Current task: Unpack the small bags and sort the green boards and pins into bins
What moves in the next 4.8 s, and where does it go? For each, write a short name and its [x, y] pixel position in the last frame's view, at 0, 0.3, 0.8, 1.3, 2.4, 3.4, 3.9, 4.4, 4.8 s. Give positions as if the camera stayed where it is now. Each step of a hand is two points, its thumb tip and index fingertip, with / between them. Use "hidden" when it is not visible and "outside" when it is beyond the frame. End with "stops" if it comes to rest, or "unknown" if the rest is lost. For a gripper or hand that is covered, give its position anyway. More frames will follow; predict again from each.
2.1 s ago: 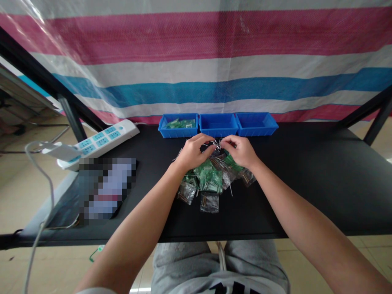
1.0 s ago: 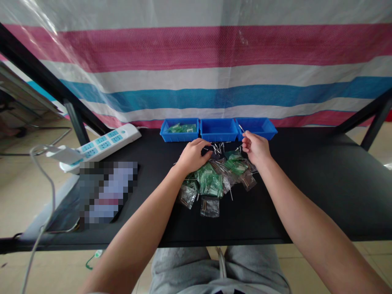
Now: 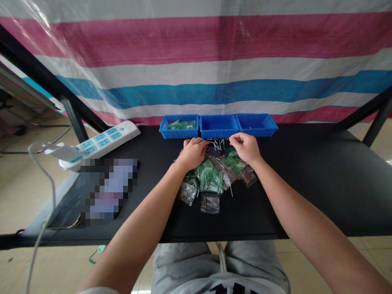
thin metal pin: hidden hidden hidden [217, 145] [223, 137] [245, 125] hidden hidden hidden
left hand: [204, 147]/[209, 144] [206, 149]/[207, 147] [206, 148]/[207, 150] [213, 146]/[214, 146] [211, 143]/[213, 140] [206, 147]/[210, 147] [209, 150]/[208, 150] [210, 152]/[208, 151] [210, 154]/[208, 152]
right hand: [231, 138]/[230, 142] [228, 143]/[227, 145] [224, 145]/[223, 147] [220, 146]/[221, 154] [229, 138]/[229, 143] [250, 129]/[249, 130] [241, 132]/[241, 135] [220, 155]/[219, 158] [215, 158]/[214, 160]

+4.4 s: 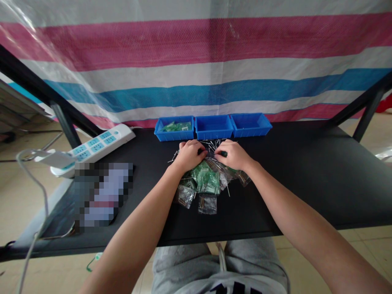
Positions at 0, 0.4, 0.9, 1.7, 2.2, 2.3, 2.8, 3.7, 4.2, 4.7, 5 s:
small clear bag of brown parts: hidden [209, 158] [209, 158] [214, 147] [213, 147] [214, 146] [216, 141] [211, 133] [208, 128] stops
left hand: [206, 152]/[205, 152] [207, 155]/[204, 153] [207, 155]/[205, 152] [210, 149]/[210, 149] [208, 145]/[211, 145] [207, 146]/[213, 146] [208, 150]/[215, 145] [204, 146]/[202, 130] [202, 150]/[204, 148] [206, 155]/[207, 150] [205, 154]/[206, 150]
right hand: [216, 156]/[215, 158] [211, 159]/[210, 160] [212, 159]/[212, 162] [219, 139]/[220, 144] [216, 145]/[220, 147] [217, 144]/[220, 145] [217, 144]/[222, 143] [218, 143]/[220, 139] [217, 150]/[216, 151] [218, 154]/[211, 148] [217, 154]/[212, 154]

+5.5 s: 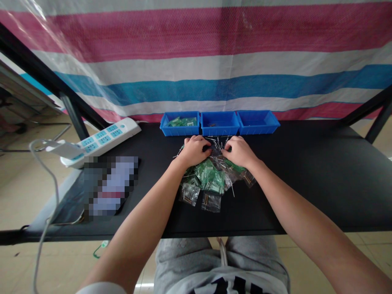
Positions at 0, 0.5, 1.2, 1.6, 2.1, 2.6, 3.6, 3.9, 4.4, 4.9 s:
thin metal pin: hidden hidden [216, 141] [217, 141] [217, 142] [250, 119] hidden hidden hidden hidden
left hand: [210, 150]/[210, 146] [212, 144]/[211, 142] [212, 140]/[210, 147] [213, 139]/[211, 148] [214, 142]/[212, 147] [212, 143]/[211, 143] [208, 146]/[212, 140] [209, 148]/[213, 144] stops
right hand: [222, 151]/[225, 153] [223, 144]/[224, 148] [222, 141]/[221, 145] [223, 141]/[221, 146] [222, 143]/[220, 146] [250, 123]/[250, 126] [221, 148]/[221, 148] [220, 151]/[219, 148] [220, 151]/[219, 149] [218, 149]/[219, 153]

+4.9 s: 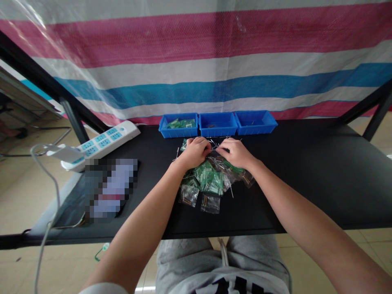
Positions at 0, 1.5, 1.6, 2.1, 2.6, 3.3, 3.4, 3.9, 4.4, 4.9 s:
thin metal pin: [214, 149] [216, 141] [217, 140] [218, 141] [248, 121] hidden hidden hidden hidden hidden
left hand: [209, 150]/[209, 151] [213, 141]/[212, 147] [212, 141]/[212, 145] [212, 141]/[212, 141] [212, 145]/[212, 140] [209, 149]/[209, 150] [210, 150]/[209, 151] [207, 148]/[208, 149] [211, 144]/[211, 146] [211, 140]/[211, 147]
right hand: [216, 150]/[218, 154] [220, 140]/[221, 147] [222, 138]/[222, 149] [222, 138]/[223, 148] [252, 120]/[251, 127] [238, 129]/[238, 132] [232, 133]/[232, 137] [222, 143]/[222, 147] [220, 142]/[223, 151] [221, 142]/[220, 145]

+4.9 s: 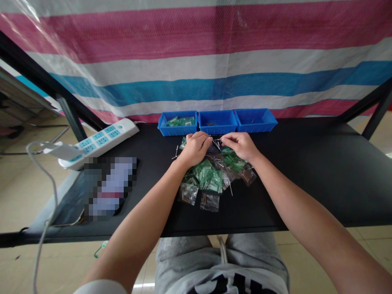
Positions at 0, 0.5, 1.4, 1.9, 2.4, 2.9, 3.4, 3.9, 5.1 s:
thin metal pin: [216, 140] [218, 141] [252, 119] hidden hidden hidden hidden hidden hidden
small clear bag of brown parts: hidden hidden [212, 150] [212, 150] [212, 150] [213, 152] [213, 140] [214, 139] hidden
left hand: [211, 138]/[211, 146] [213, 140]/[213, 144] [206, 138]/[205, 127] [205, 141]/[209, 136] [210, 147]/[207, 146] [209, 148]/[207, 149] [208, 140]/[208, 130] [213, 141]/[211, 130] [207, 141]/[209, 133]
right hand: [221, 140]/[219, 143] [222, 136]/[223, 147] [253, 121]/[254, 126] [248, 122]/[247, 125] [218, 150]/[217, 149] [217, 149]/[216, 148] [218, 142]/[216, 144] [218, 146]/[215, 136] [228, 140]/[231, 117]

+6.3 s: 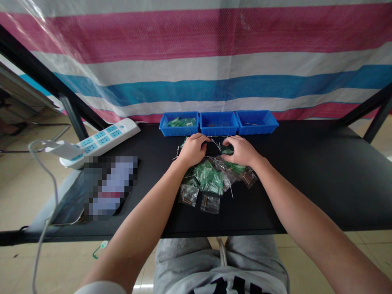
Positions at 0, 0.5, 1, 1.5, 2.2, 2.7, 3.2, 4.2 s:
small bag of green boards: [227, 152] [225, 146] [222, 140] [219, 142] [219, 139] [217, 140] [197, 118] [184, 121]
left hand: [204, 145]/[210, 142] [202, 145]/[211, 142] [217, 146]/[215, 135] [215, 144]/[216, 140] [206, 139]/[213, 131] [213, 144]/[211, 134] [200, 134]/[198, 121] [195, 137]/[193, 124]
right hand: [223, 156]/[223, 147] [225, 140]/[225, 144] [225, 136]/[224, 140] [223, 144]/[219, 140] [221, 140]/[225, 144] [221, 139]/[229, 141] [226, 132]/[227, 135] [223, 141]/[222, 142]

